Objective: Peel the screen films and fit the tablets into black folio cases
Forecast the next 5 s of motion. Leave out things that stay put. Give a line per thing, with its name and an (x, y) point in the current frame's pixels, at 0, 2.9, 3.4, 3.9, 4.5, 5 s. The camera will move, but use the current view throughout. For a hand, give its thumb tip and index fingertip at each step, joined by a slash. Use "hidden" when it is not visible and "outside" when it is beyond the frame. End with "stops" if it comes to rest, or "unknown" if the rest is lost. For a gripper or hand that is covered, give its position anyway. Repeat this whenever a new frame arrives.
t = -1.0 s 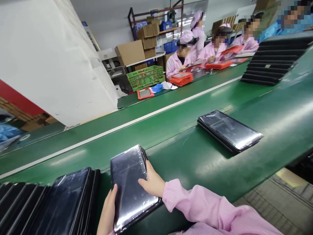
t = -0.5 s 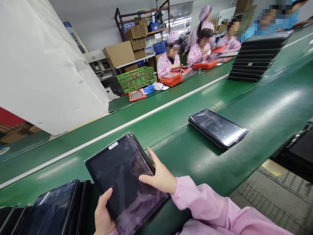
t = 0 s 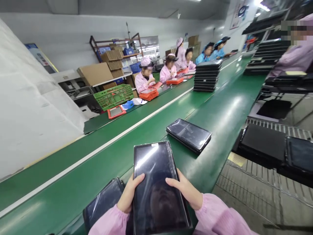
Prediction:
stack of black tablets: (157, 188) (181, 126) (180, 122) hidden hidden hidden
right hand: (165, 176)/(165, 166) (177, 136)/(168, 130) (175, 130)/(175, 123) (119, 159)/(120, 142) outside outside

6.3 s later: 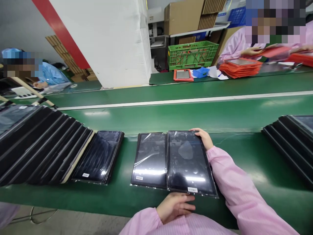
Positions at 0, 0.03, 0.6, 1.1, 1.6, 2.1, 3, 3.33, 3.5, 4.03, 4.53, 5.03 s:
black tablet with foam padding: (190, 162) (188, 163) (182, 162) stops
black tablet with foam padding: (99, 156) (99, 156) (99, 156) (96, 155) (129, 155) (151, 156) (151, 159) (150, 159) (150, 159) (150, 154) stops
clear screen film: (99, 156) (99, 156) (99, 156) (97, 155) (129, 155) (151, 156) (151, 159) (151, 159) (149, 158) (160, 158) (161, 157) (163, 156)
clear screen film: (190, 162) (188, 163) (181, 163) stops
left hand: (188, 196)/(193, 197) (188, 196)/(192, 198) (87, 178)/(82, 177) (85, 176)/(86, 177) (114, 173)/(115, 175) (132, 173)/(131, 185) (125, 174)/(130, 164) (130, 177)/(131, 164) (136, 181)/(131, 163) (139, 189)/(130, 159) (130, 185)/(129, 161) (131, 169)/(133, 161)
right hand: (197, 133)/(191, 131) (197, 134)/(191, 132) (168, 124)/(165, 124) (110, 132)/(113, 130) (145, 131)/(144, 128) (157, 130)/(159, 131) (163, 130)/(161, 130) (163, 134)/(161, 135) (162, 138)/(161, 140) (166, 130)/(176, 133) stops

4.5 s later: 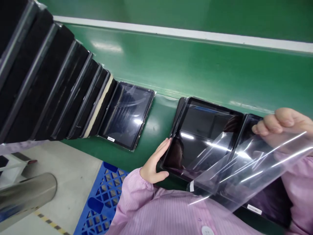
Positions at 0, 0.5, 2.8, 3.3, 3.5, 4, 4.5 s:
black tablet with foam padding: (203, 144) (202, 143) (228, 137) (208, 148) (194, 155) (196, 151) (197, 149)
clear screen film: (245, 170) (245, 167) (252, 149) (226, 155) (216, 167) (221, 173) (185, 113)
left hand: (170, 176)/(169, 142) (169, 151)/(172, 142) unknown
right hand: (288, 123)/(287, 126) (286, 123)/(282, 129) (229, 133)/(228, 129) (230, 130)/(226, 122) (236, 127)/(228, 118) (218, 102)/(213, 89) (230, 89)/(224, 83)

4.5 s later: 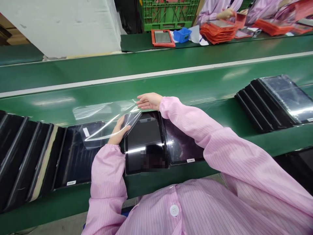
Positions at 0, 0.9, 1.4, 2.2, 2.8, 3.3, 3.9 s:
black tablet with foam padding: (181, 142) (184, 137) (186, 136) (186, 136) (186, 136) (186, 136) (189, 137)
black tablet with foam padding: (144, 142) (150, 139) (150, 139) (150, 139) (150, 139) (150, 139) (149, 144)
clear screen film: (108, 123) (150, 139) (150, 139) (150, 139) (150, 139) (150, 139) (149, 144)
clear screen film: (181, 142) (182, 137) (190, 139) (197, 140) (181, 138) (176, 141) (186, 137)
left hand: (130, 125)/(127, 115) (163, 160)/(172, 152) (169, 159)/(174, 157) (160, 154)/(165, 148) (169, 154)/(168, 145) (168, 152)/(164, 141) (136, 144)/(125, 141)
right hand: (141, 100)/(137, 98) (187, 111)/(185, 109) (200, 110)/(203, 111) (198, 106)/(202, 106) (180, 107)/(176, 102) (193, 93)/(190, 89) (195, 131)/(195, 126)

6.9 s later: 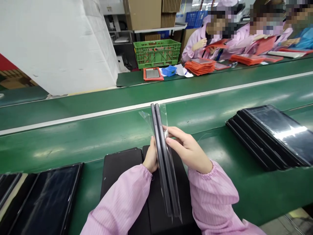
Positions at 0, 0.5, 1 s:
black tablet with foam padding: (161, 160) (163, 155) (165, 155)

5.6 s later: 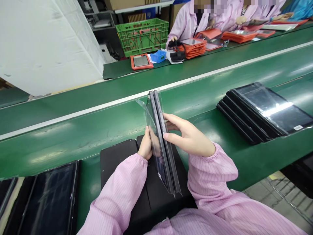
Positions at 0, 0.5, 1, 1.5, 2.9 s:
black tablet with foam padding: (167, 142) (169, 148) (176, 178) (174, 171) (183, 174)
black tablet with foam padding: (159, 142) (161, 148) (166, 179) (163, 171) (172, 174)
right hand: (163, 134)/(154, 117) (162, 126)/(160, 102) (169, 134)/(157, 97) (170, 129)/(162, 99) (175, 152)/(168, 104)

